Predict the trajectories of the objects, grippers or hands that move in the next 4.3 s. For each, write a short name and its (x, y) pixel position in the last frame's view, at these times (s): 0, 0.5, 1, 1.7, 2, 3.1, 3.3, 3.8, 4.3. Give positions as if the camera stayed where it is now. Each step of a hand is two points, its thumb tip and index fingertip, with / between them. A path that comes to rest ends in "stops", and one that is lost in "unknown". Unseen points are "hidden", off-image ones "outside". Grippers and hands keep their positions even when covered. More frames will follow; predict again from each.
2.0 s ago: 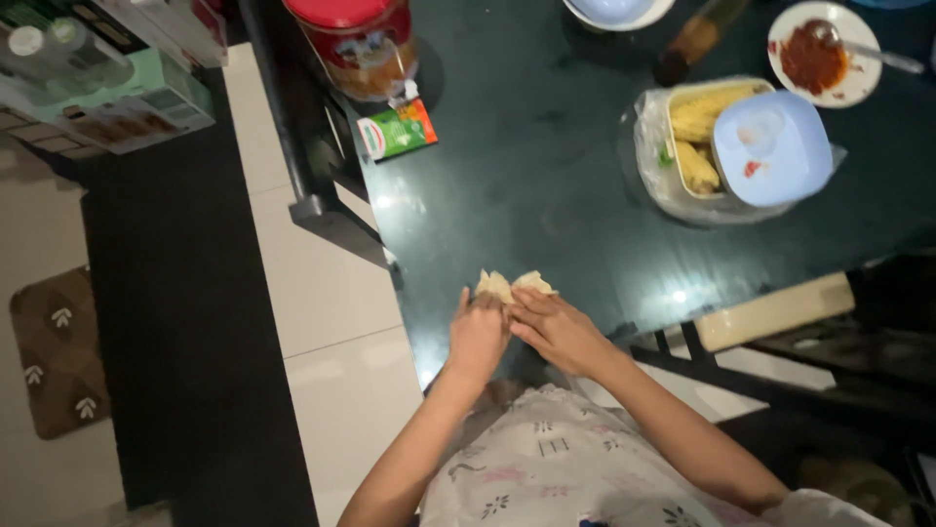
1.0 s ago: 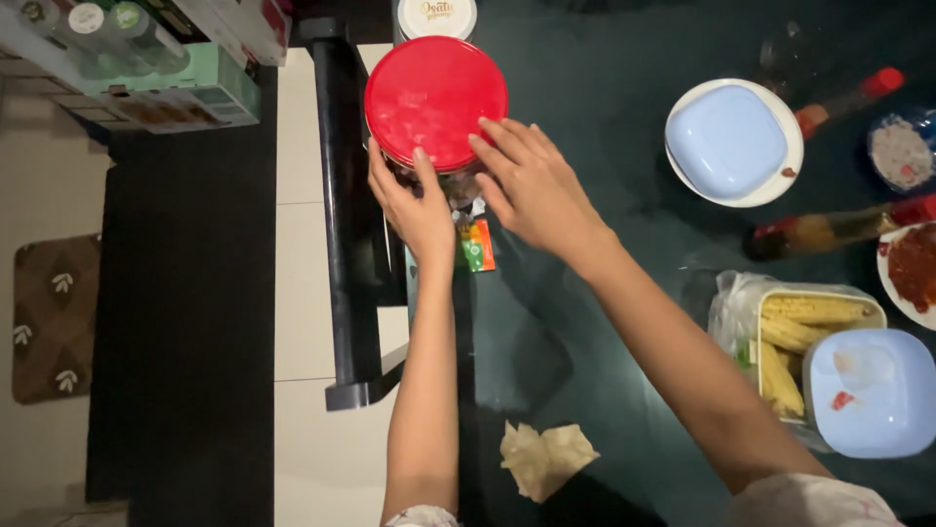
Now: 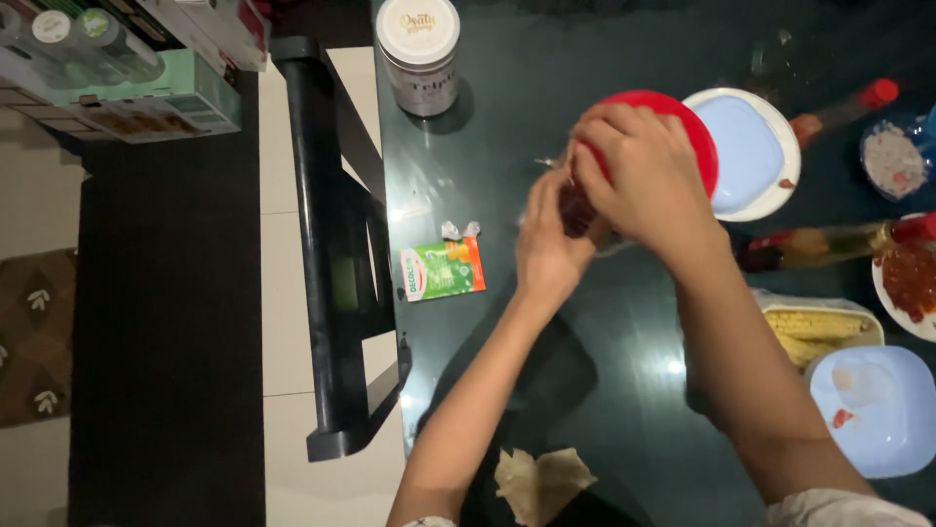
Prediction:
crumpled beige wipe: (541, 485) (541, 485) (541, 485) (541, 485) (541, 485) (541, 485) (529, 481) (544, 460) (541, 483)
small jar with white lid: (420, 53) (415, 36) (506, 44) (579, 90) stops
green and orange medicine packet: (442, 269) (442, 269) (442, 269) (442, 269) (462, 259) (641, 338) stops
small foil wrapper scrap: (459, 230) (459, 230) (457, 231) (453, 234) (452, 235) (498, 429) (445, 495) (371, 517) (371, 517)
left hand: (600, 213)/(563, 165) (407, 62)/(365, 57) (498, 65)/(465, 47) (483, 191)/(480, 173) (451, 245)/(447, 228) (467, 391)/(473, 375) (422, 441)/(428, 426) (498, 476)/(501, 452) (521, 514)/(524, 476)
right hand: (587, 155)/(585, 137) (461, 88)/(444, 32) (514, 89)/(512, 45) (513, 200)/(502, 174) (474, 291)/(463, 268) (591, 417)/(596, 383) (532, 488)/(523, 461) (548, 481)/(535, 445) outside/(538, 491)

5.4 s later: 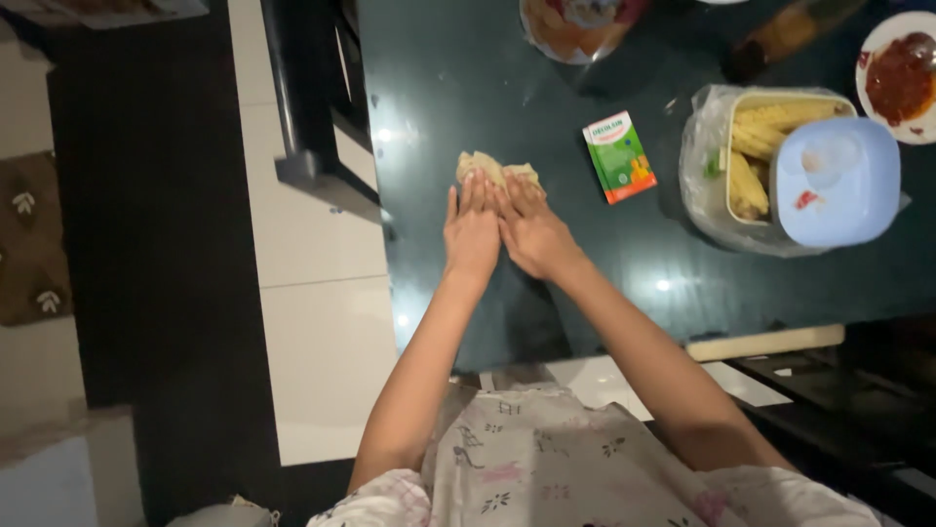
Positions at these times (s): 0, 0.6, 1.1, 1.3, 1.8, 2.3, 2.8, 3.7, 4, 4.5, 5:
crumpled beige wipe: (499, 179) (494, 77) (483, 30) (480, 31) (489, 16) outside outside outside outside (483, 69) (481, 218)
left hand: (490, 214)/(487, 181) (492, 113)/(488, 81) (480, 70)/(477, 43) (478, 61)/(477, 38) (480, 42)/(488, 22) (475, 16)/outside outside outside outside (425, 78)/(464, 75) (426, 202)/(470, 212)
right hand: (501, 224)/(498, 184) (499, 114)/(492, 79) (482, 72)/(481, 32) (476, 74)/(479, 31) (475, 59)/(486, 23) (463, 22)/outside outside outside outside (425, 80)/(451, 72) (429, 220)/(459, 212)

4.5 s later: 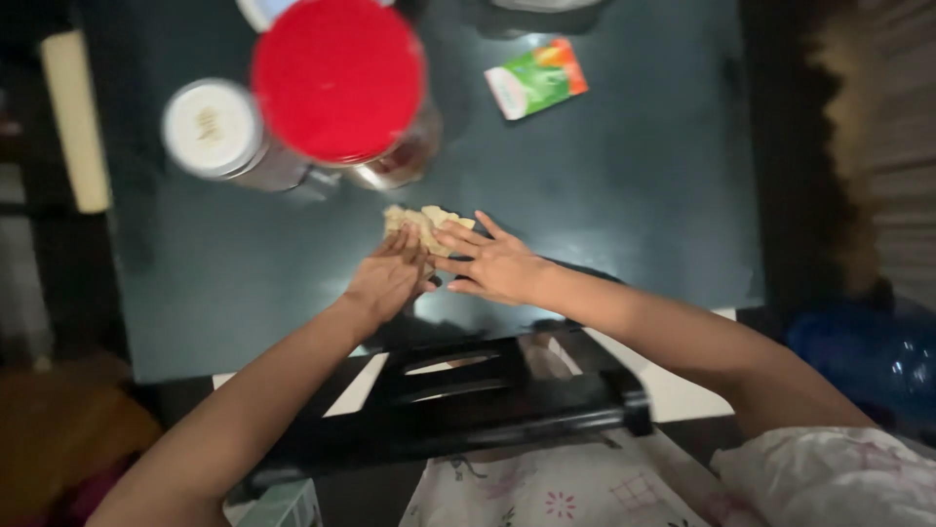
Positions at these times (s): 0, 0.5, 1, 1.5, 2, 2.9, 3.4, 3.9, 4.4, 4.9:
crumpled beige wipe: (427, 228) (586, 230) (703, 237) (689, 260) (548, 271) (292, 312) (199, 333) (232, 336) (358, 307) (504, 288)
left hand: (431, 287)/(421, 247) (561, 286)/(571, 240) (662, 298)/(679, 251) (643, 324)/(658, 274) (520, 326)/(525, 286) (299, 374)/(294, 333) (224, 382)/(212, 357) (247, 388)/(236, 351) (338, 357)/(353, 326) (465, 329)/(489, 310)
right hand: (451, 289)/(435, 262) (602, 285)/(586, 253) (705, 300)/(695, 265) (696, 329)/(682, 285) (578, 331)/(554, 300) (325, 365)/(304, 341) (224, 381)/(209, 361) (268, 385)/(255, 355) (392, 353)/(376, 334) (540, 324)/(526, 316)

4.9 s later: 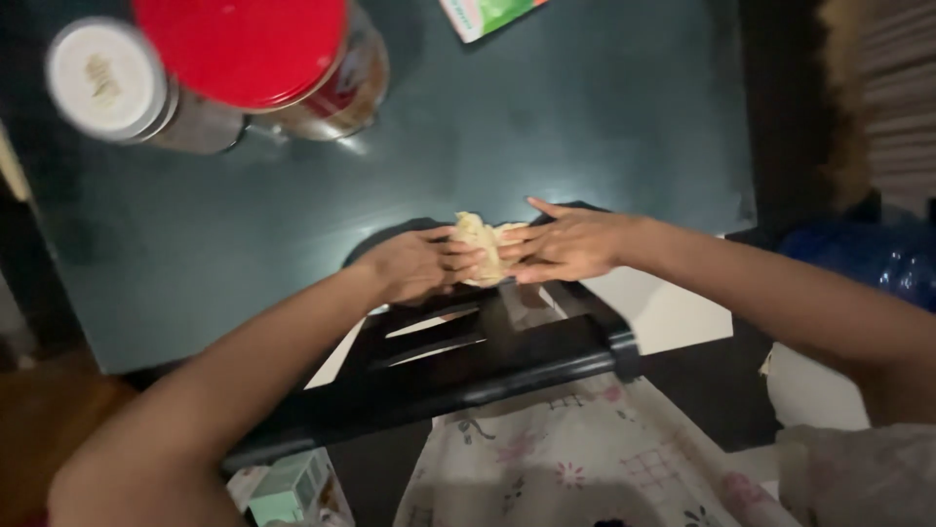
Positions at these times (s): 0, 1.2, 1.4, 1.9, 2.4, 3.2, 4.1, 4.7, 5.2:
crumpled beige wipe: (484, 247) (702, 167) (658, 156) (414, 180) (214, 228) (139, 237) (352, 160) (606, 97) (687, 117)
left hand: (449, 293)/(472, 271) (666, 216)/(694, 183) (618, 212)/(642, 171) (413, 240)/(415, 193) (246, 283)/(225, 240) (193, 285)/(160, 243) (384, 219)/(372, 170) (607, 183)/(599, 122) (665, 198)/(675, 139)
right hand: (522, 282)/(509, 275) (709, 241)/(699, 198) (663, 232)/(649, 184) (455, 243)/(425, 205) (257, 284)/(236, 248) (170, 289)/(161, 248) (401, 230)/(390, 175) (623, 153)/(624, 108) (698, 174)/(703, 134)

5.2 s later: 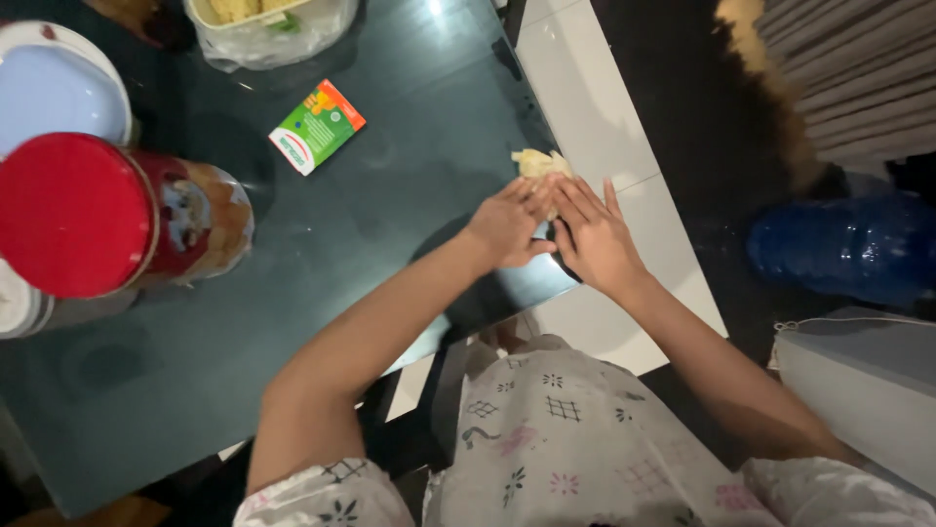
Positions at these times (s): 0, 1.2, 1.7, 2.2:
crumpled beige wipe: (543, 176) (546, 197) stops

